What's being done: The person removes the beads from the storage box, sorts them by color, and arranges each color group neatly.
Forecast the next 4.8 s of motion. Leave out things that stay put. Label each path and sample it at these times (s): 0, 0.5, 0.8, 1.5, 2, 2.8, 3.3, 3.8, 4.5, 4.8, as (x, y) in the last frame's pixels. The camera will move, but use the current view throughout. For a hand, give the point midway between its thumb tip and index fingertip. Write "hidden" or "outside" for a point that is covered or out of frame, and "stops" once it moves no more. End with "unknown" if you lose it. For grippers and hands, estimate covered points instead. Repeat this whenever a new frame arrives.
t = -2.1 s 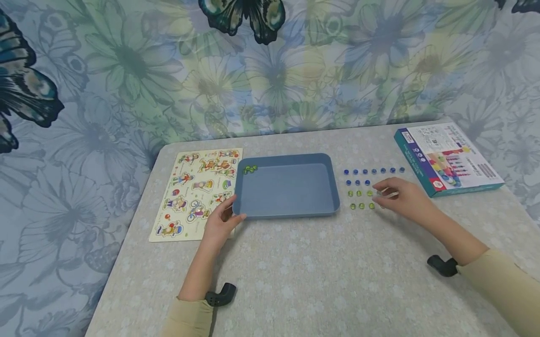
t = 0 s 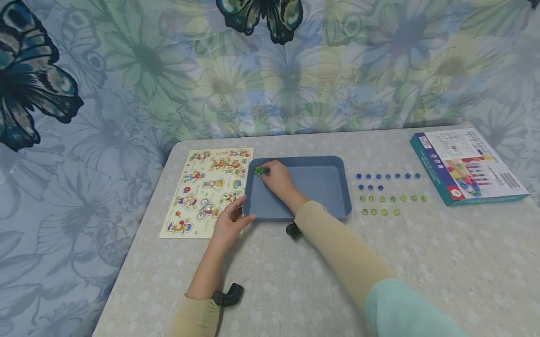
green glass bead: (266, 170) (259, 174) (259, 175) (268, 179) (351, 182) (406, 210) stops
right hand: (255, 173) (250, 177) (249, 178) (261, 182) (343, 182) (398, 211) (397, 210) (391, 195) (300, 199) (274, 203)

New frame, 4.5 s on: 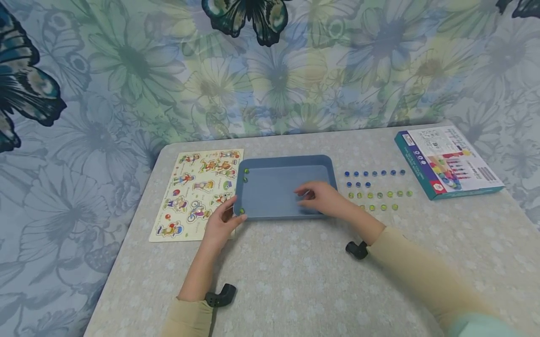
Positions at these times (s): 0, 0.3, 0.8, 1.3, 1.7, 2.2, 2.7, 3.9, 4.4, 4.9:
green glass bead: (243, 212) (243, 212) (243, 212) (246, 204) (245, 206) (246, 205) (244, 205) (359, 182) (404, 205) (404, 206)
right hand: (290, 198) (265, 203) (233, 210) (233, 209) (235, 210) (238, 210) (236, 209) (350, 182) (395, 207) (396, 207)

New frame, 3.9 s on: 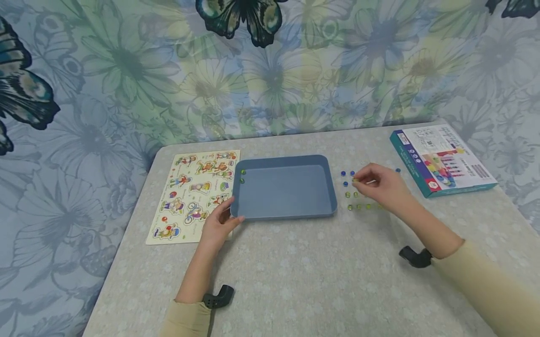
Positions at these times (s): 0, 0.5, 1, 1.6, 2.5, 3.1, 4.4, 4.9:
green glass bead: (354, 182) (399, 204) stops
right hand: (346, 182) (391, 206) (392, 206) (391, 206) (386, 186) (294, 181) (233, 186) (234, 189)

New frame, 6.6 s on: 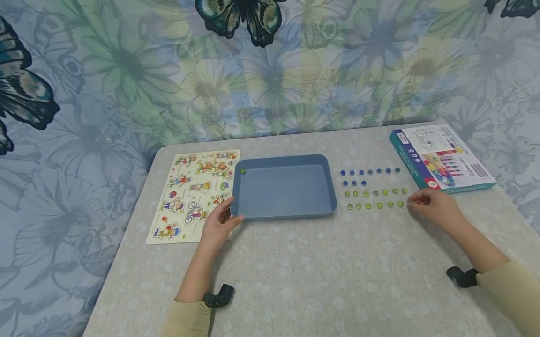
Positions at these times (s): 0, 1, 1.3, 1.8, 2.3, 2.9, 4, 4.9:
green glass bead: (243, 171) (243, 171) (243, 171) (243, 171) (243, 171) (243, 171) (240, 183) (325, 187)
right hand: (400, 203) (398, 199) (390, 185) (326, 176) (261, 177) (241, 173) (232, 185) (316, 190)

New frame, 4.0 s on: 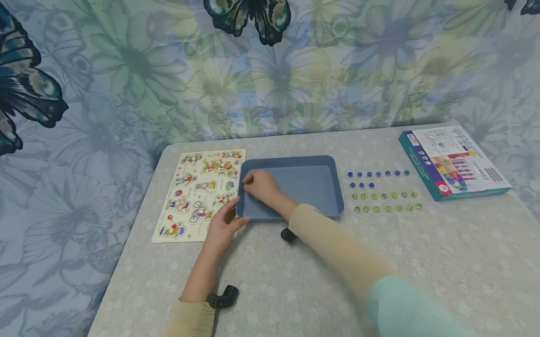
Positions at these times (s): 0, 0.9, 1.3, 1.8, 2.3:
green glass bead: (246, 183) (332, 189) (364, 212) (359, 224) (360, 223)
right hand: (238, 185) (323, 192) (358, 214) (352, 225) (352, 225)

